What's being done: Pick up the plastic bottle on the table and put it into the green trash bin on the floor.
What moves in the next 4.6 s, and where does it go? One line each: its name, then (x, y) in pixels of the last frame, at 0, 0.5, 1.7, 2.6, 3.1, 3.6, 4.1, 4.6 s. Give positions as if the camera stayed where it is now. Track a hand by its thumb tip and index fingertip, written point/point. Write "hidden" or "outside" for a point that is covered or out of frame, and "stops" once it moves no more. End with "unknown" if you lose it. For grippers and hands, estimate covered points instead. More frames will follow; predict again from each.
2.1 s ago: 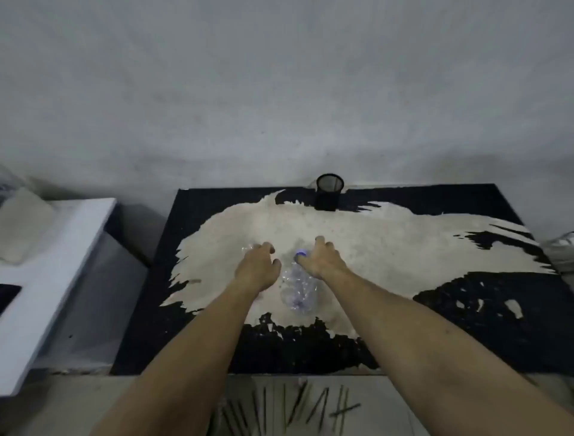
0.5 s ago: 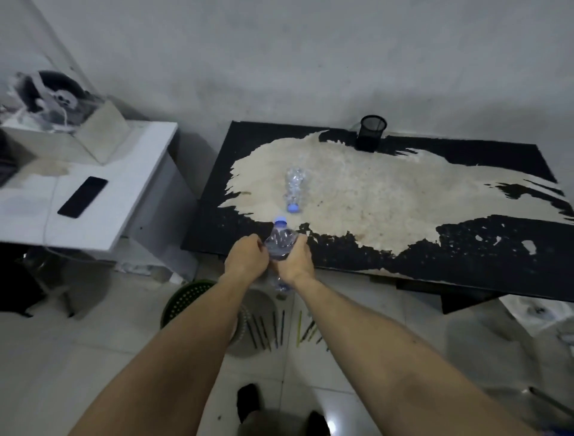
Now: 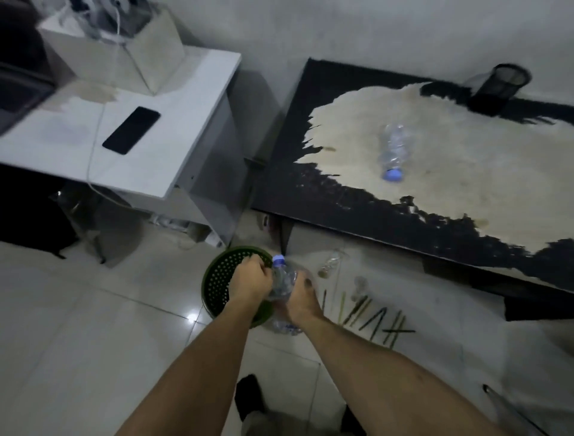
large clear plastic bottle with blue cap: (283, 291) (253, 283) hidden hidden hidden hidden hidden hidden
small crumpled plastic bottle with blue cap: (396, 151) (396, 151) (396, 151) (396, 151) (397, 148) (395, 162) (347, 247) (288, 269)
left hand: (266, 266)/(262, 270) (221, 284)/(208, 272) (246, 272)/(236, 262) (410, 149)/(389, 139) (418, 145)/(392, 140) (414, 165)/(392, 159) (367, 261)/(342, 252) (300, 278)/(284, 273)
right hand: (281, 283)/(290, 282) (246, 293)/(265, 268) (258, 282)/(269, 268) (422, 151)/(431, 142) (420, 157)/(423, 156) (423, 173)/(423, 172) (382, 257)/(381, 254) (321, 278)/(321, 272)

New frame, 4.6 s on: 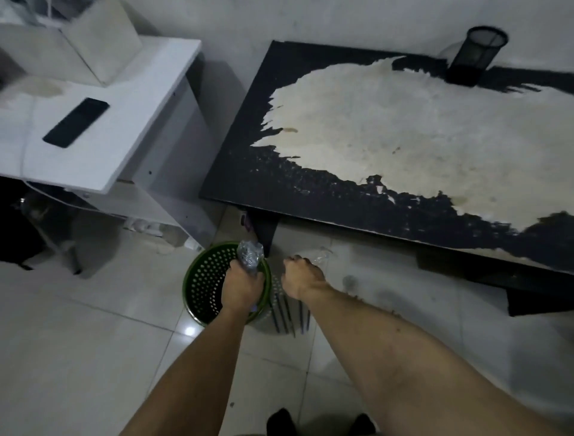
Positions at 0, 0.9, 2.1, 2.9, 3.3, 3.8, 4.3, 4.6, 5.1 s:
small clear plastic piece: (349, 287) (349, 287) (349, 283) (307, 256) (246, 252) (239, 280) hidden hidden hidden
left hand: (261, 274)/(245, 270) (253, 277)/(241, 276) (336, 285)/(332, 282) (301, 259)/(299, 257) (231, 260)/(227, 259) (203, 283)/(187, 276) (215, 272)/(201, 268) (264, 252)/(258, 248) (312, 260)/(304, 253)
right hand: (286, 273)/(288, 267) (263, 274)/(269, 265) (346, 291)/(354, 280) (309, 257)/(312, 255) (240, 263)/(252, 249) (241, 289)/(245, 272) (240, 278)/(240, 269) (268, 259)/(272, 247) (317, 267)/(323, 255)

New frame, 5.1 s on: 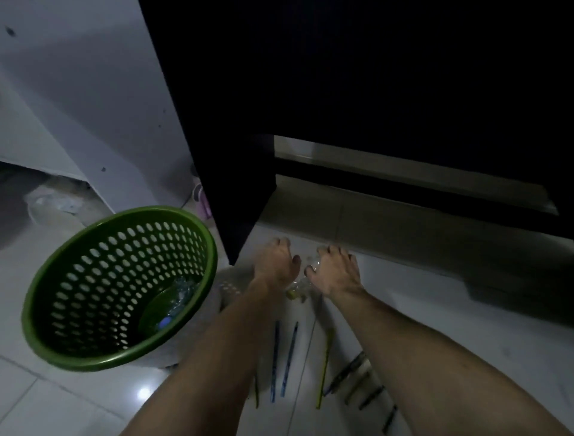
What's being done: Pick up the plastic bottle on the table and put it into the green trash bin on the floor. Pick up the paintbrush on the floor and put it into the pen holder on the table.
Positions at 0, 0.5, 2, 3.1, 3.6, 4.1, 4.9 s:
clear plastic wrapper with yellow end: (303, 280) (321, 270) (143, 253) hidden hidden hidden hidden
bunch of blue and yellow paintbrushes: (375, 398) (375, 398) (375, 398) (375, 398) (375, 398) (452, 413) (427, 400)
bunch of blue and yellow paintbrushes: (326, 369) (326, 369) (326, 369) (326, 369) (326, 369) (326, 369) (329, 348)
left hand: (298, 254)/(287, 243) (322, 285)/(310, 272) (156, 271)/(132, 266) (331, 291)/(325, 285) (355, 344)/(348, 336) (333, 345)/(323, 337) (330, 355)/(326, 346)
right hand: (306, 265)/(319, 249) (321, 285)/(332, 271) (198, 269)/(215, 253) (344, 295)/(355, 293) (410, 368)/(421, 369) (441, 395)/(463, 392) (420, 386)/(431, 387)

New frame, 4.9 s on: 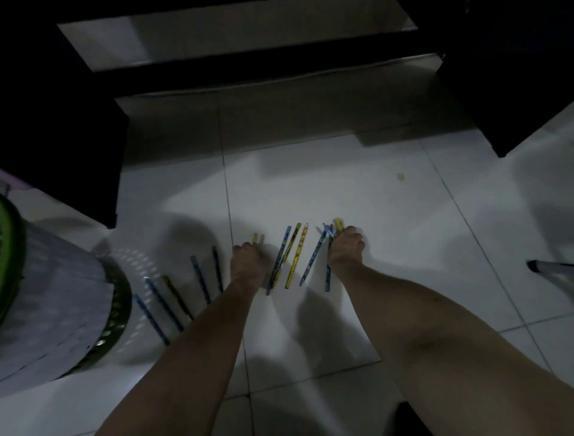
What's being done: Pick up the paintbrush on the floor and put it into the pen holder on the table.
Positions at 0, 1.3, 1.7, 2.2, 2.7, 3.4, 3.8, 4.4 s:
bunch of blue and yellow paintbrushes: (335, 241) (328, 241) (321, 242) (334, 236) (268, 233) (208, 266) (194, 258) (185, 269)
bunch of blue and yellow paintbrushes: (256, 252) (285, 242) (277, 243) (282, 235) (233, 238) (145, 309) (142, 306) (149, 299)
left hand: (255, 256)/(250, 252) (293, 250)/(284, 249) (273, 257)/(268, 252) (288, 249)/(272, 243) (236, 250)/(230, 250) (154, 315)/(150, 319) (147, 316)/(145, 318) (165, 302)/(163, 307)
right hand: (342, 239)/(352, 235) (317, 241)/(325, 244) (310, 249)/(320, 251) (327, 233)/(331, 238) (268, 237)/(269, 240) (214, 273)/(225, 268) (198, 260)/(209, 260) (188, 273)/(198, 272)

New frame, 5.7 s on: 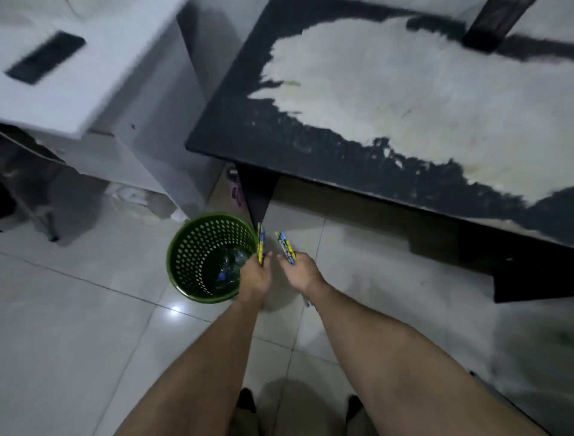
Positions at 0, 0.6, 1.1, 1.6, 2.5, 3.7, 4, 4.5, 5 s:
bunch of blue and yellow paintbrushes: (290, 253) hidden hidden outside outside outside outside stops
bunch of blue and yellow paintbrushes: (260, 253) (249, 67) outside outside (446, 24) (444, 15) outside outside outside
left hand: (269, 254)/(268, 265) (269, 34)/(267, 60) outside outside outside/(480, 3) outside outside outside outside
right hand: (277, 255)/(282, 270) (304, 63)/(318, 94) outside outside outside outside outside (490, 17)/outside (494, 6)/outside

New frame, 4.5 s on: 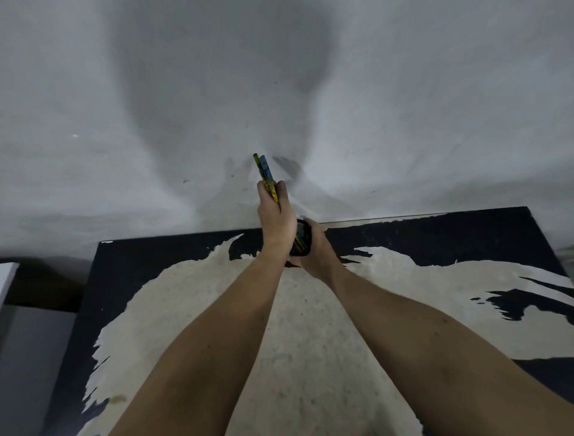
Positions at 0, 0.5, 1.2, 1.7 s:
bunch of blue and yellow paintbrushes: (270, 186) (282, 204) (306, 225) (306, 225)
left hand: (278, 182)/(280, 187) (295, 202)/(291, 204) (295, 203)/(293, 185) (272, 205)/(263, 191)
right hand: (285, 260)/(305, 220) (282, 258)/(300, 221) (284, 255)/(297, 223) (287, 258)/(319, 214)

